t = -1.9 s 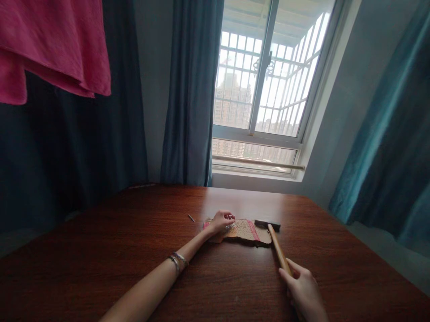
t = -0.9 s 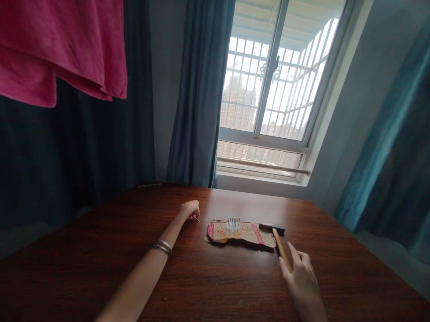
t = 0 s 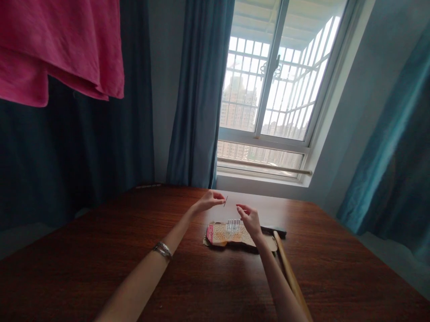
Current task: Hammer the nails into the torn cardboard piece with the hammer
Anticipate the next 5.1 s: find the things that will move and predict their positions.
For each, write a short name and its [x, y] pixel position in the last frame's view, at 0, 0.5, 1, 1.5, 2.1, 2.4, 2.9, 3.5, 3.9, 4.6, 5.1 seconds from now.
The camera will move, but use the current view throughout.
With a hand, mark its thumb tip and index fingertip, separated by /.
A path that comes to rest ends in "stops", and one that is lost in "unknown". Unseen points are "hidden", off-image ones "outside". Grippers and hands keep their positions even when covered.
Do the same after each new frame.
wooden-handled hammer: [282, 253] [282, 253] [282, 253] [282, 253] [282, 253] [282, 253] [285, 259] [274, 242] [264, 243] stops
metal nail: [226, 201] [240, 211] [240, 221] [240, 223] stops
left hand: [225, 202]/[225, 203] [241, 211]/[240, 212] [240, 215]/[239, 217] [240, 224]/[240, 221] [240, 225]/[239, 226] stops
right hand: [240, 206]/[236, 205] [244, 209]/[241, 208] [242, 218]/[241, 219] [241, 221]/[239, 222] [240, 222]/[238, 224] [249, 222]/[248, 218] [294, 293]/[293, 289] [285, 264]/[280, 266] [276, 260]/[272, 263] [276, 259]/[272, 262] [273, 258]/[271, 266]

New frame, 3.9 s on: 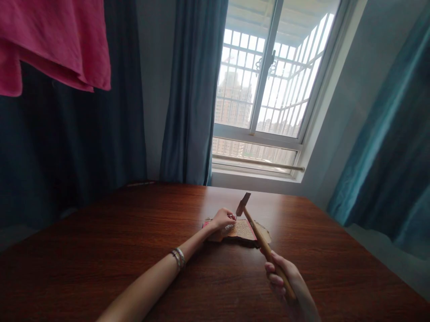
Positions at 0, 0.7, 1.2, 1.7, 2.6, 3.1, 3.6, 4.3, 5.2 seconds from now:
wooden-handled hammer: [259, 237] [260, 236] [258, 237] [256, 237] [298, 253] [299, 256] [301, 260] stops
left hand: [235, 222]/[235, 222] [234, 223]/[235, 223] [235, 223]/[236, 222] [235, 223]/[236, 222] [220, 234]/[221, 217] [225, 241]/[224, 224] [224, 243]/[225, 221] stops
right hand: [271, 252]/[267, 255] [271, 251]/[267, 254] [268, 251]/[266, 258] [266, 251]/[264, 258] [307, 275]/[305, 267] [312, 280]/[310, 269] [302, 272]/[305, 259] [238, 225]/[240, 224] [241, 230]/[238, 222]

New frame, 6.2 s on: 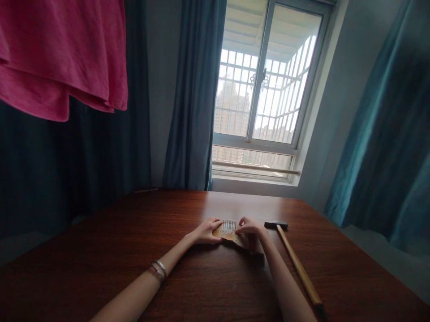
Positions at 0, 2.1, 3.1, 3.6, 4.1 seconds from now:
wooden-handled hammer: [291, 252] [288, 246] [185, 222] [146, 226] [140, 232]
torn cardboard piece: [230, 234] [318, 246] [318, 246] [311, 237] [242, 226]
left hand: [220, 242]/[225, 223] [223, 235]/[224, 222] [204, 203]/[197, 208] [165, 208]/[160, 212] [163, 213]/[158, 215]
right hand: [238, 234]/[239, 229] [291, 255]/[296, 256] [249, 244]/[250, 233] [316, 250]/[326, 247] [244, 238]/[252, 227]

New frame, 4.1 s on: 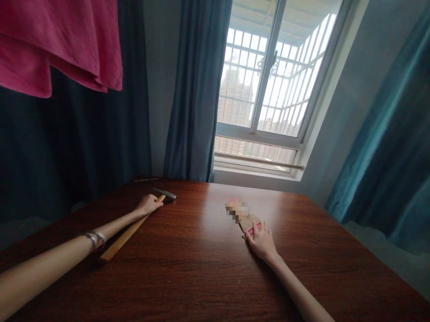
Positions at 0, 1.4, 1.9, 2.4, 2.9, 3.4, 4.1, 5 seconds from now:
torn cardboard piece: [246, 220] [191, 228] stops
metal nail: hidden [197, 218] [196, 218] [203, 208] hidden hidden hidden hidden
left hand: [163, 204]/[159, 206] [177, 218]/[181, 214] [183, 220]/[185, 221] [183, 208]/[182, 213] [186, 210]/[179, 216] [182, 215]/[182, 219] [179, 207]/[178, 214] [184, 211]/[177, 218]
right hand: [247, 232]/[255, 221] [211, 231]/[205, 221] [198, 220]/[195, 220] [204, 210]/[201, 212] [204, 211]/[202, 213] [198, 217]/[195, 219] [195, 216]/[194, 218] [198, 212]/[200, 215]

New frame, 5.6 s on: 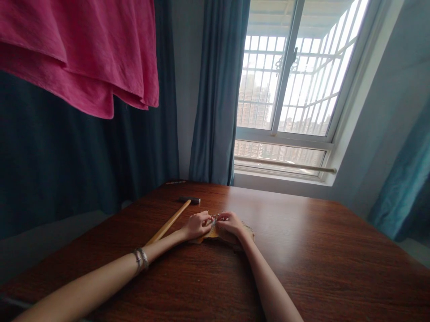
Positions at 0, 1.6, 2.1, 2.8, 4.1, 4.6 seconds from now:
left hand: [212, 224]/[212, 223] [213, 223]/[213, 223] [213, 218]/[212, 220] [206, 208]/[206, 210] [196, 217]/[201, 215] [203, 226]/[203, 226]
right hand: [219, 222]/[217, 223] [217, 224]/[215, 222] [221, 213]/[220, 214] [222, 214]/[223, 214] [219, 222]/[216, 218] [228, 240]/[229, 232]

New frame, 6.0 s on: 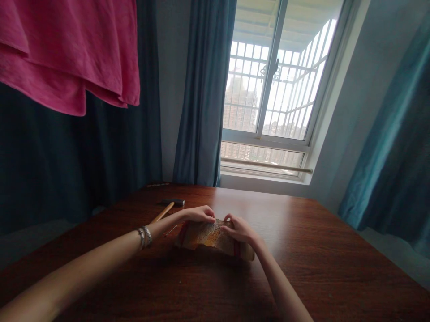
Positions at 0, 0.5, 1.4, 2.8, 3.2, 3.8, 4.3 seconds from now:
torn cardboard piece: [215, 237] [240, 231] stops
metal nail: hidden [170, 230] [170, 230] [170, 228] [178, 229] [229, 211] [230, 216]
left hand: [215, 223]/[213, 223] [240, 219]/[237, 219] [234, 237]/[238, 214] [173, 224]/[175, 227] [179, 224]/[177, 228] [231, 214]/[230, 216] [232, 217]/[231, 219]
right hand: [223, 229]/[225, 222] [247, 218]/[246, 219] [249, 219]/[249, 220] stops

